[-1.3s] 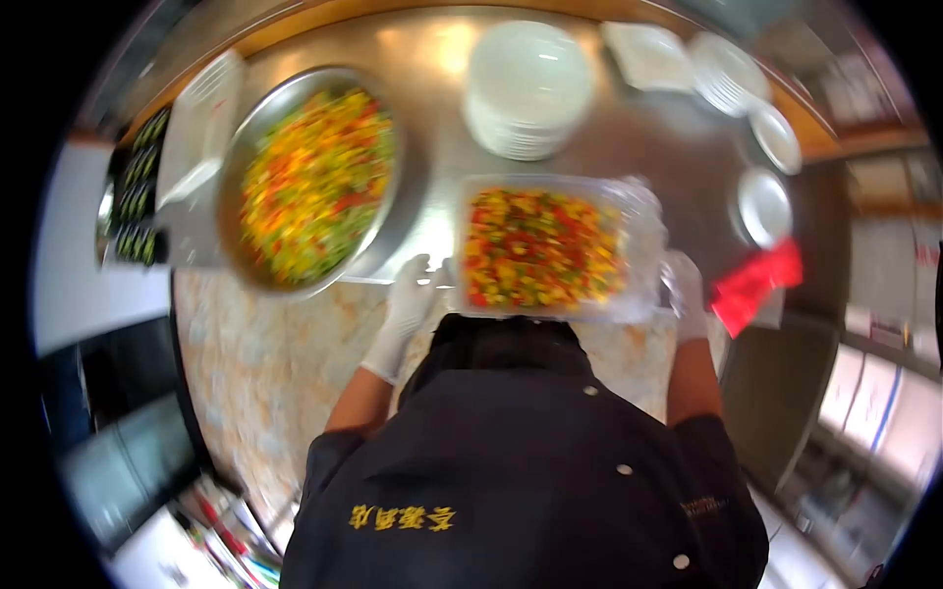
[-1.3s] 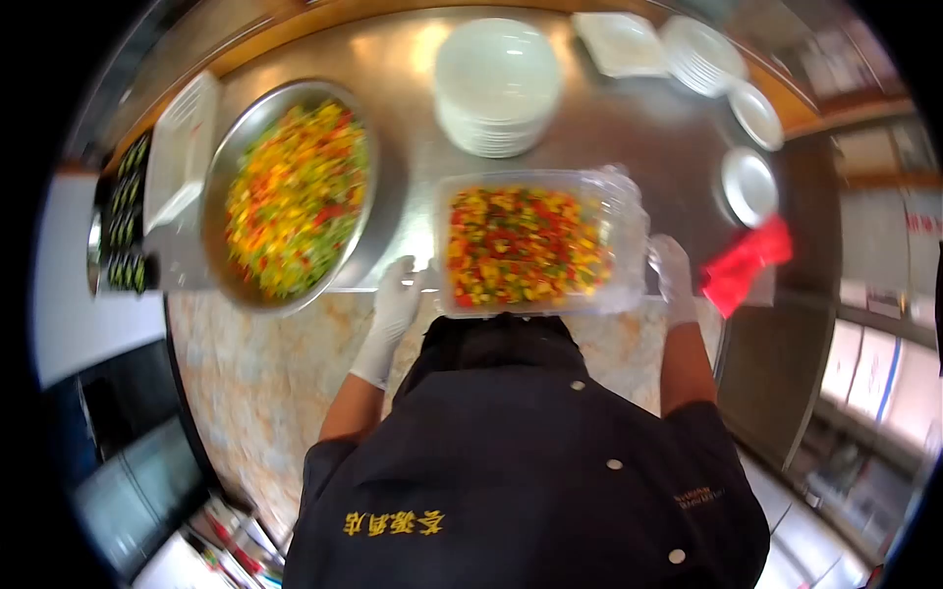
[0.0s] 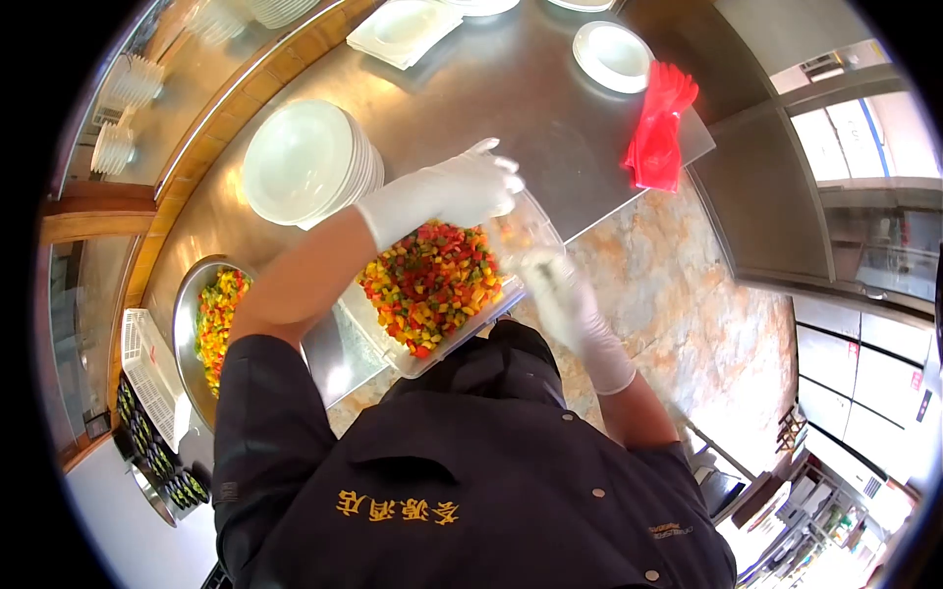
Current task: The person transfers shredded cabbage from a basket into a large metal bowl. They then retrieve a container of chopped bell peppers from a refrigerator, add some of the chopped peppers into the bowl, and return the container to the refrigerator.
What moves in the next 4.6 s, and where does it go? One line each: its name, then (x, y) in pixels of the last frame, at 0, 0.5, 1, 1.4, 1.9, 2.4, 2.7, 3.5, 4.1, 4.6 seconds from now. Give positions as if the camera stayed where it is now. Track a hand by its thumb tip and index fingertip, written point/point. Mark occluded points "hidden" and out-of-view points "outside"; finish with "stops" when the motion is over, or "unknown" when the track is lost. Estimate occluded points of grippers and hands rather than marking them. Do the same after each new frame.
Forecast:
clear plastic container of chopped peppers: (442, 280) (442, 280) (433, 281) (438, 270) (547, 328) (705, 385) (754, 407) (829, 343) (832, 316) (832, 311)
clear plastic wrap: (519, 236) (423, 288) (444, 270) (444, 269) (550, 320) (690, 368) (734, 390) (819, 333) (814, 304) (812, 302)
left hand: (482, 210)/(496, 205) (311, 303)/(311, 302) (360, 304)/(360, 298) (386, 334)/(391, 332) (466, 379)/(466, 367) (663, 374)/(664, 372) (714, 369)/(716, 366) (815, 333)/(816, 330) (821, 325)/(819, 322) (825, 304)/(823, 301)
right hand: (525, 269)/(522, 266) (399, 395)/(397, 389) (440, 381)/(445, 370) (485, 309)/(487, 303) (563, 385)/(555, 375) (690, 435)/(679, 419) (711, 425)/(710, 416) (806, 397)/(803, 396) (844, 324)/(845, 320) (837, 378)/(832, 380)

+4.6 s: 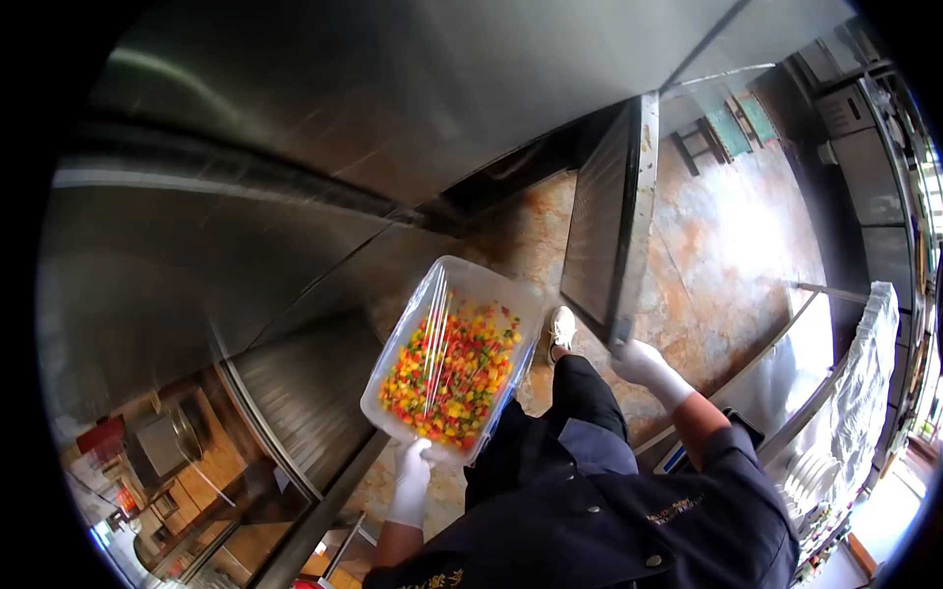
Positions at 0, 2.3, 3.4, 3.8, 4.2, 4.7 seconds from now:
stainless steel refrigerator door: (611, 218) (530, 201) hidden hidden hidden hidden
left hand: (426, 442)/(423, 435) (416, 344)/(409, 342) (527, 559)/(533, 552) outside outside outside
right hand: (617, 359)/(620, 358) (649, 418)/(651, 406) outside outside outside outside

